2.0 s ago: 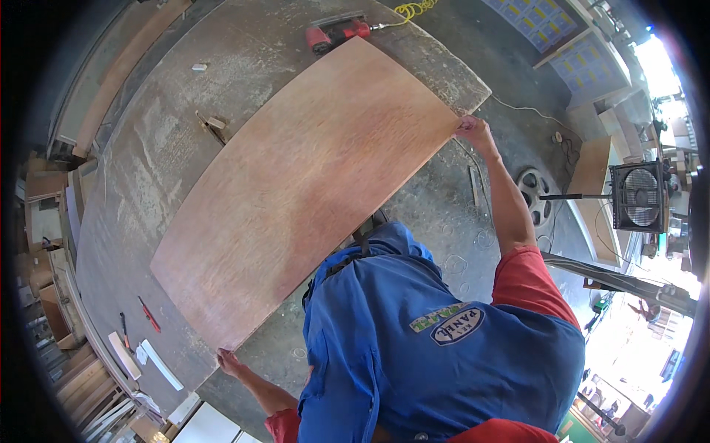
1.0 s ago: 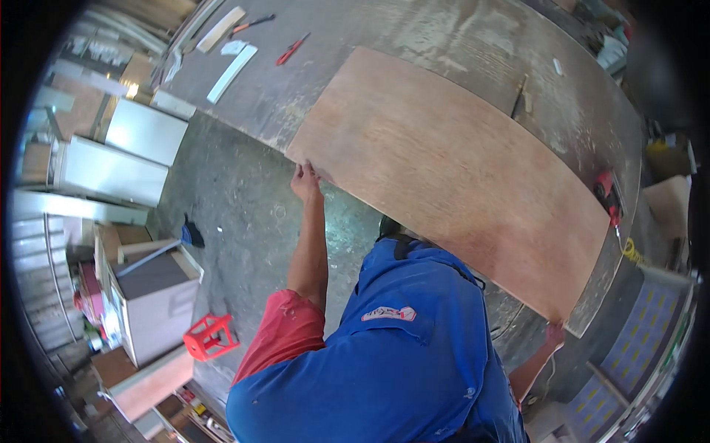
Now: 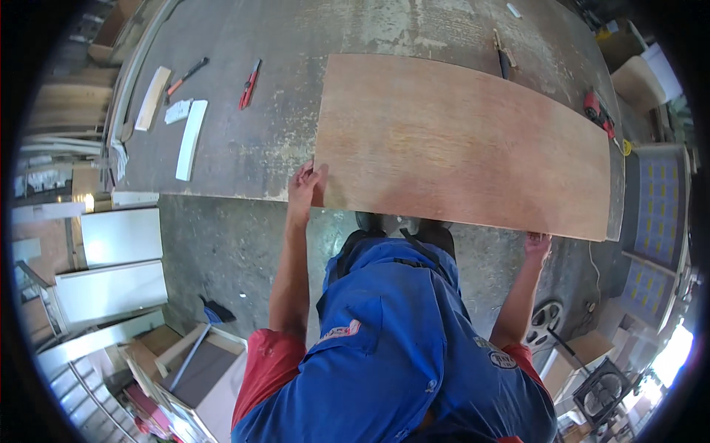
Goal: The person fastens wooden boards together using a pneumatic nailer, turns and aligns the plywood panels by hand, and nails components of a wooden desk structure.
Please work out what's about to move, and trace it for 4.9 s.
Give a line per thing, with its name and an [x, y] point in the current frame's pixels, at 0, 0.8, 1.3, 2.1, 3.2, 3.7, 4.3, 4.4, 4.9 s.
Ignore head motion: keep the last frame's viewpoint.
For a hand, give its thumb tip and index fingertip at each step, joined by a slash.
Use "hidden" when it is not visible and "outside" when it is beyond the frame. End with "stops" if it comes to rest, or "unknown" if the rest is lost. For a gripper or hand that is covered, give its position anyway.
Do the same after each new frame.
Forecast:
large plywood panel: [466, 142] [435, 143] [415, 142] [412, 135] [411, 143] [413, 139] [422, 137] [428, 140] [458, 143]
left hand: [317, 167]/[316, 158] [324, 162]/[327, 164] [326, 169]/[332, 166] [330, 170]/[334, 171] [329, 167]/[327, 165] [328, 168]/[326, 165] [326, 166]/[325, 166] [321, 172]/[318, 173] [316, 205]/[318, 189]
right hand: [548, 224]/[544, 219] [398, 229]/[395, 218] [355, 214]/[361, 203] [321, 197]/[327, 194] [316, 197]/[340, 187] [319, 198]/[341, 186] [317, 199]/[339, 187] [321, 209]/[346, 200] [464, 228]/[473, 223]

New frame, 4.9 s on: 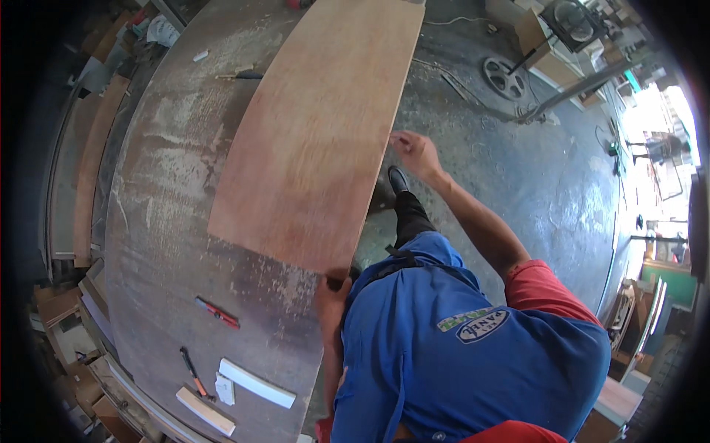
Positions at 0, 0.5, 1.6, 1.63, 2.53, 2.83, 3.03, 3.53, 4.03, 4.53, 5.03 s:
large plywood panel: [316, 131] [330, 101] [334, 97] [334, 97] [320, 123] [314, 138] [314, 148] [307, 173] [305, 170] [310, 141] [328, 114]
left hand: [349, 276]/[335, 273] [339, 296]/[331, 296] [335, 301]/[331, 305] [335, 301]/[331, 304] [340, 285]/[336, 287] [349, 273]/[338, 275] [351, 267]/[335, 272] [349, 263]/[335, 272] [338, 269]/[332, 250] [341, 265]/[334, 272] [328, 302]/[326, 305]
right hand: [396, 140]/[392, 131] [417, 49]/[404, 35] [413, 51]/[399, 44] [414, 51]/[399, 44] [409, 54]/[396, 48] [367, 133]/[352, 131] [349, 220]/[329, 228] [341, 257]/[326, 275] [342, 256]/[328, 273] [337, 219]/[312, 225] [399, 36]/[396, 29]

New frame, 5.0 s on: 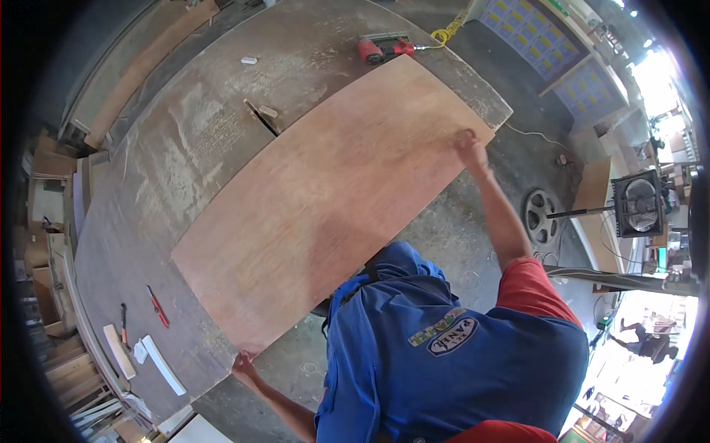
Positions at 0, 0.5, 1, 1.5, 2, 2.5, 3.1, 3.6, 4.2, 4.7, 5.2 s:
large plywood panel: [327, 197] [337, 191] [332, 195] [329, 198] [326, 195] [312, 212] [243, 280] [242, 301] [236, 310] [236, 308] [236, 317]
left hand: [241, 343]/[240, 342] [240, 342]/[239, 345] [241, 343]/[238, 348] [241, 345]/[238, 350] [243, 341]/[245, 345] [251, 334]/[253, 335] [265, 336]/[265, 335] [270, 334]/[269, 333] [274, 339]/[268, 336] [268, 334]/[272, 330] [271, 342]/[268, 337]
right hand: [458, 142]/[460, 132] [480, 126]/[480, 126] [481, 127]/[480, 127] [476, 126]/[478, 126] [483, 122]/[483, 123] [476, 112]/[484, 100] [235, 324]/[223, 325] [251, 322]/[243, 317] [249, 327]/[240, 322] stops

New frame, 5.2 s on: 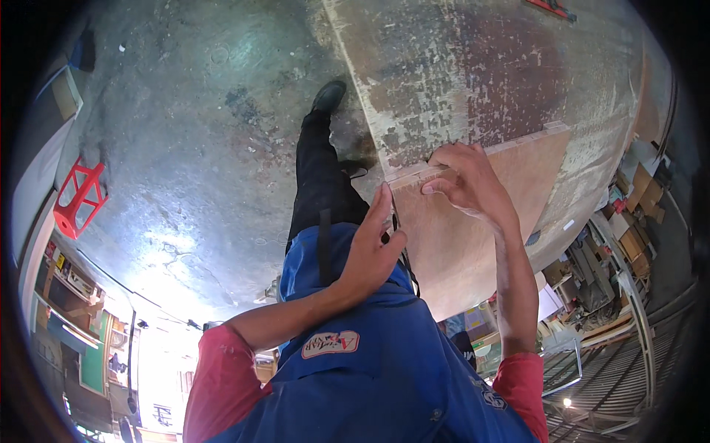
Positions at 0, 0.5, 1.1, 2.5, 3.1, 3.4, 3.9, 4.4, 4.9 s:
large plywood panel: [472, 235] [464, 238] [464, 235] [482, 241] [466, 229] [465, 243] [462, 246] [462, 257] [466, 237]
left hand: [398, 228]/[385, 183] [406, 232]/[390, 183] [408, 231]/[389, 179] [370, 152]/[379, 138] [353, 101]/[349, 100] [369, 80]/[360, 70] [381, 58]/[368, 41] [387, 62]/[374, 50] [367, 59]/[358, 60]
right hand: [426, 186]/[437, 163] [432, 184]/[443, 163] [431, 184]/[440, 160] [420, 179]/[453, 159] [419, 284]/[413, 283] [426, 291]/[425, 292] [427, 292]/[420, 293] [427, 302]/[420, 303] [422, 297]/[423, 296]

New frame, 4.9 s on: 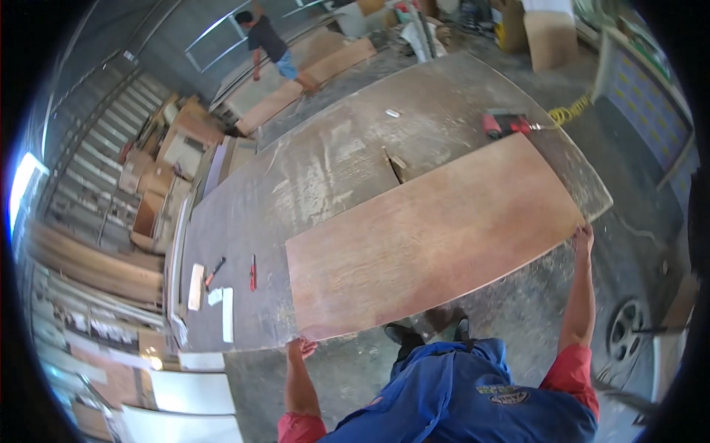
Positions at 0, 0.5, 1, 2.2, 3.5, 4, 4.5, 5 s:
large plywood panel: [433, 235] [437, 231] [437, 237] [431, 231] [436, 229] [429, 234] [442, 237] [448, 229]
left hand: [305, 330]/[308, 333] [309, 328]/[315, 330] [306, 329]/[311, 331] [296, 327]/[299, 328] [289, 331]/[293, 332] [290, 333]/[288, 327] [314, 336]/[316, 336] [326, 333]/[319, 325]
right hand: [581, 220]/[582, 218] [584, 216]/[588, 212] [582, 218]/[587, 216] [581, 227]/[591, 210] [590, 232]/[589, 215] [559, 224]/[566, 219] [559, 239]/[566, 233] [512, 253]/[519, 248]

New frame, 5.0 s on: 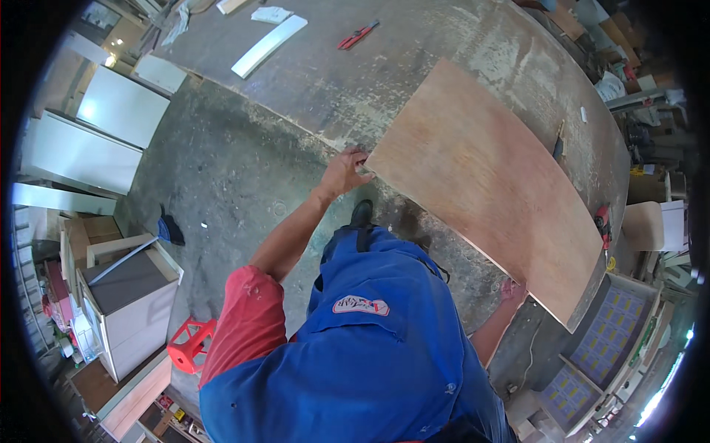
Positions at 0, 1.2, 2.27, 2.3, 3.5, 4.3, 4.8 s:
large plywood panel: [488, 186] [502, 186] [494, 206] [495, 207] [498, 192] [498, 192] [491, 170]
red pneumatic nail gun: [602, 225] [602, 225] [602, 225] [602, 225] [587, 324] [511, 294] [463, 213]
left hand: [369, 174]/[367, 157] [380, 167]/[373, 155] [339, 172]/[331, 165] [336, 176]/[324, 168] [332, 278]/[320, 269] [353, 179]/[344, 169] [373, 171]/[367, 163]
right hand: [528, 273]/[528, 273] [506, 246]/[525, 239] [570, 222]/[581, 217] [578, 223]/[588, 219] [579, 330]/[587, 327] [496, 313]/[503, 301] [455, 233]/[456, 210]

